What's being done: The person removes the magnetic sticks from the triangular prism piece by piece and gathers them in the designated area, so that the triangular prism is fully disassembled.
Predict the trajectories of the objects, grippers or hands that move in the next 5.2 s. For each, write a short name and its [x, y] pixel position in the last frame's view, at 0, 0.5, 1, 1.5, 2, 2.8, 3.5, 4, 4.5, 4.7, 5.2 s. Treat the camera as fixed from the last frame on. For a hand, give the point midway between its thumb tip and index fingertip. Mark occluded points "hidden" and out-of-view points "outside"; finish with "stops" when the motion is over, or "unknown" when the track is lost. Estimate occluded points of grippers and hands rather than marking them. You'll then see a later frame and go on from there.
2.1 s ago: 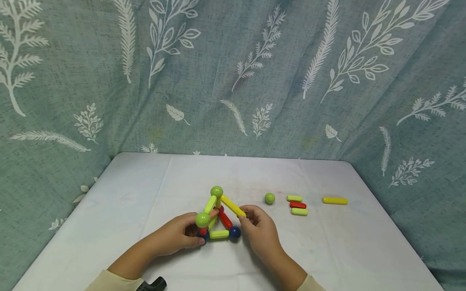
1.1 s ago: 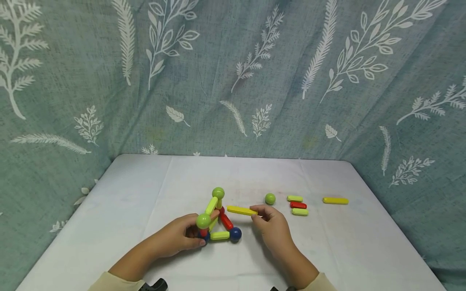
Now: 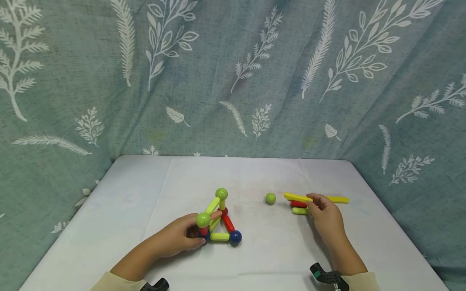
long yellow magnetic stick: [299, 198] [317, 199] [333, 204] [340, 205] stops
green magnetic ball: [221, 194] [226, 196] [227, 197] [227, 198] [232, 201] [231, 202] [232, 202] [234, 205] stops
short lime magnetic stick: [222, 205] [226, 207] [228, 208] [228, 209] [231, 213] [231, 213] [232, 213] [233, 216] stops
right hand: [298, 197] [317, 199] [333, 203] [341, 205] [343, 206] [343, 207] [275, 215] [238, 208] [221, 205] [220, 206] [218, 208]

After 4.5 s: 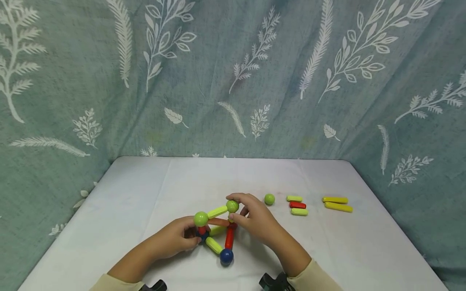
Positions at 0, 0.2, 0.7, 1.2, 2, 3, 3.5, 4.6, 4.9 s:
green magnetic ball: [232, 206] [232, 206] [231, 208] [236, 205] [254, 194] [259, 199] stops
right hand: [219, 206] [218, 207] [216, 209] [221, 206] [244, 191] [249, 198] [249, 192] [223, 228] [224, 229]

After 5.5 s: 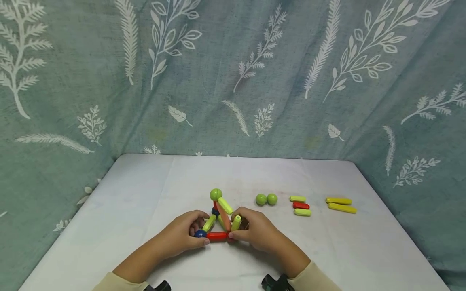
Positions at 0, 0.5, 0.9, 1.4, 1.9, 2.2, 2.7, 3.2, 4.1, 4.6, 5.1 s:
short lime magnetic stick: [236, 223] [236, 224] [234, 224] [239, 221] [256, 221] [268, 218] [288, 217] [303, 217] [307, 218] stops
short lime magnetic stick: [225, 205] [226, 206] [219, 211] stops
long peach magnetic stick: [224, 217] [224, 219] [223, 225] stops
right hand: [222, 229] [224, 230] [223, 233] [227, 227] [246, 223] [257, 220] [277, 217] [293, 218] [298, 219] [285, 212] [246, 217]

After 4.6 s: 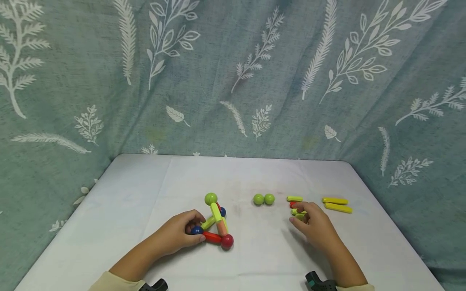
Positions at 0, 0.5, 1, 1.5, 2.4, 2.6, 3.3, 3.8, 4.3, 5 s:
short lime magnetic stick: [216, 212] [216, 211] [216, 212] [220, 210] [231, 210] [231, 208] [250, 211] [267, 218] [289, 223] [302, 226]
long peach magnetic stick: [221, 226] [221, 227] [222, 224] [215, 212] [220, 221] stops
right hand: [283, 212] [243, 217] [207, 216] [211, 211] [224, 210] [225, 210] [243, 211] [259, 218] [281, 222] [294, 225]

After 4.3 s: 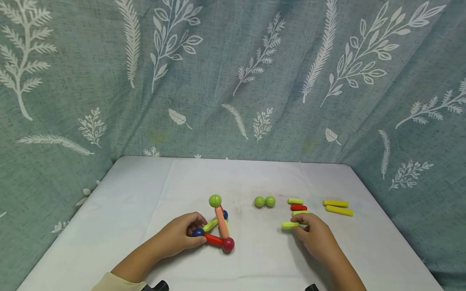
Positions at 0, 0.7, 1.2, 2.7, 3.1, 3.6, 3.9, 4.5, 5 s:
short lime magnetic stick: [291, 225] [304, 228] [304, 228] [298, 225] stops
green magnetic ball: [215, 200] [215, 200] [215, 201] [215, 200] [215, 200] [215, 200] [218, 200] [226, 199] [227, 198]
right hand: [283, 224] [296, 227] [297, 228] [246, 233] [224, 217] [205, 199] [208, 201] [214, 200] [217, 198]

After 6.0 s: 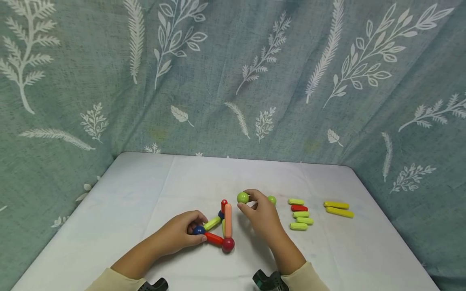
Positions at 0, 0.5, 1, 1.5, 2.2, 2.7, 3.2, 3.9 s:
green magnetic ball: [242, 198] [265, 211] stops
right hand: [232, 198] [255, 210] [255, 211] [245, 211] [216, 236] [218, 236] [219, 234] [227, 229]

